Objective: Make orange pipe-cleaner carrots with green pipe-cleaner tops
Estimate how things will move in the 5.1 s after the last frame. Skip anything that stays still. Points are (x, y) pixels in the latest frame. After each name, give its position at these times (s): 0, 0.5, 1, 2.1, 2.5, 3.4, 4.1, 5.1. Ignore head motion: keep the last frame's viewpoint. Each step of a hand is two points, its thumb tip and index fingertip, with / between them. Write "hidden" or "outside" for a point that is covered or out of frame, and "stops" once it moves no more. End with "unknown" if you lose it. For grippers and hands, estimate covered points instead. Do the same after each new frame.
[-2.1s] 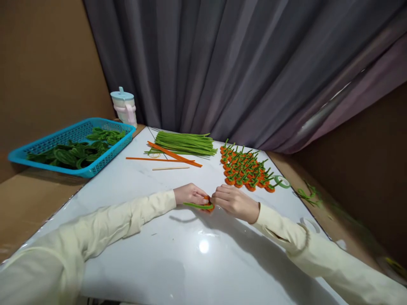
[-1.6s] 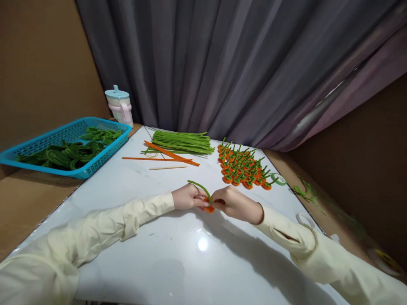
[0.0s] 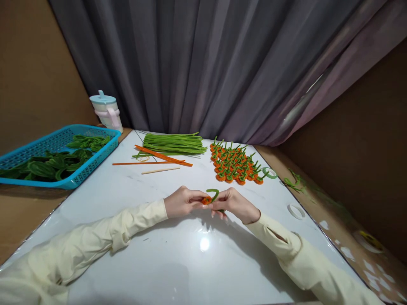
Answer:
orange pipe-cleaner carrot with green top: (208, 200) (205, 201) (202, 205) (198, 193) (204, 199) stops
left hand: (205, 206)/(212, 200) (206, 207)/(209, 201) (202, 199)/(208, 201) (196, 192)/(201, 191) (204, 199)/(202, 202) (205, 197)/(201, 204) (205, 198)/(202, 203) (206, 194)/(201, 206)
right hand: (207, 207)/(210, 212) (208, 197)/(215, 207) (216, 189)/(211, 182) (210, 201)/(208, 191) (203, 210)/(201, 193) (205, 204)/(203, 193) (203, 208)/(202, 196) (206, 201)/(203, 199)

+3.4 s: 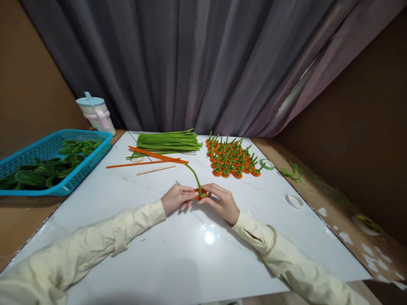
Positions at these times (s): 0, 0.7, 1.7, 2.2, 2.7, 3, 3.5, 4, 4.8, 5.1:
orange pipe-cleaner carrot with green top: (200, 194) (201, 195) (201, 195) (194, 183) (192, 192) (194, 193) (193, 193) (193, 196) (193, 194) (195, 192)
left hand: (200, 193)/(198, 200) (201, 194)/(199, 200) (201, 190)/(198, 202) (194, 182)/(193, 177) (189, 199)/(197, 183) (190, 198)/(196, 186) (186, 194)/(194, 187) (186, 197)/(194, 190) (187, 197)/(194, 189) (186, 195)/(190, 189)
right hand: (201, 200)/(198, 190) (199, 204)/(198, 192) (201, 197)/(199, 195) (199, 182)/(193, 192) (200, 191)/(198, 187) (199, 194)/(198, 189) (201, 193)/(199, 189) (200, 195)/(198, 196) (203, 193)/(199, 195) (202, 191)/(201, 191)

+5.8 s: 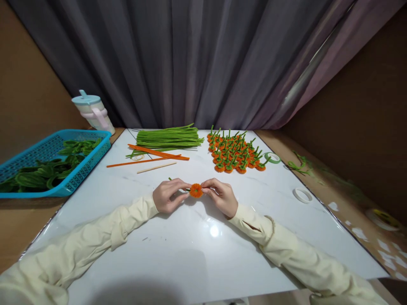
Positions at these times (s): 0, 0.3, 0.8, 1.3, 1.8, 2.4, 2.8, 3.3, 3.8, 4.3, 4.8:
orange pipe-cleaner carrot with green top: (196, 191) (196, 191) (195, 192) (195, 189) (196, 202) (196, 196) (196, 198) (197, 194) (197, 197) (197, 190) (195, 195)
left hand: (187, 196)/(193, 187) (187, 196)/(193, 189) (187, 195)/(194, 191) (187, 191)/(192, 190) (185, 200)/(195, 199) stops
right hand: (203, 188)/(202, 189) (203, 188)/(202, 189) (203, 190)/(201, 191) (201, 192)/(202, 180) (194, 213)/(199, 203) (194, 206)/(194, 195) (198, 197)/(191, 193) (195, 205)/(191, 187) (195, 205)/(194, 197) (196, 197)/(192, 176) (196, 201)/(187, 188)

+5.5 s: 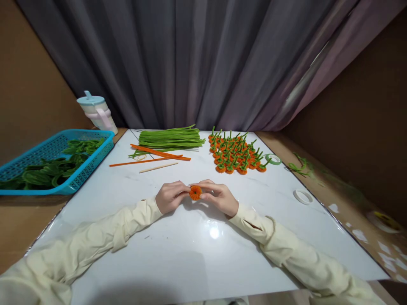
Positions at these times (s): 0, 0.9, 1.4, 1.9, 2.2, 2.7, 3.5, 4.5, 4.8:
orange pipe-cleaner carrot with green top: (195, 192) (195, 196) (195, 193) (195, 193) (195, 193) (196, 195) (196, 194) (197, 201) (197, 204)
left hand: (189, 192)/(193, 193) (187, 194)/(193, 196) (188, 191)/(192, 194) (188, 192)/(193, 194) (187, 192)/(192, 194) (188, 193)/(192, 197) (190, 193)/(194, 193) (188, 198)/(197, 200) (188, 201)/(198, 204)
right hand: (200, 196)/(193, 185) (198, 200)/(194, 191) (205, 193)/(203, 189) (205, 194)/(202, 191) (205, 194)/(201, 192) (204, 193)/(202, 194) (200, 201)/(199, 188) (196, 215)/(196, 197) (196, 215)/(198, 204)

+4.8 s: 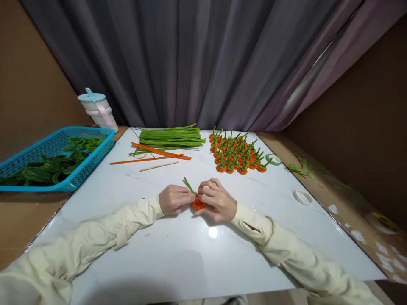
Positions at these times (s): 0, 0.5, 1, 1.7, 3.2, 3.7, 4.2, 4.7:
orange pipe-cleaner carrot with green top: (198, 202) (201, 192) (197, 192) stops
left hand: (188, 200)/(199, 203) (196, 197)/(200, 188) (200, 201)/(199, 188) (198, 197)/(200, 192) (198, 199)/(200, 191) (198, 199)/(200, 192) (198, 200)/(201, 192) (197, 195)/(200, 187)
right hand: (196, 214)/(198, 203) (203, 196)/(199, 186) (202, 200)/(199, 191) (203, 196)/(202, 192) (203, 193)/(200, 190) (201, 195)/(200, 191) (198, 202)/(195, 191) (198, 197)/(199, 189)

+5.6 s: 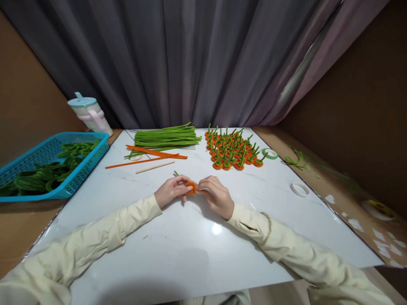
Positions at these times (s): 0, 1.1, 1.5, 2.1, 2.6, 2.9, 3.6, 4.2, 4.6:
left hand: (194, 187)/(192, 184) (189, 177)/(194, 182) (190, 182)/(195, 186) (191, 184)/(194, 186) (191, 189)/(193, 189) (192, 186)/(194, 185) (194, 185)/(192, 183) (195, 188)/(191, 187) (192, 188)/(193, 183)

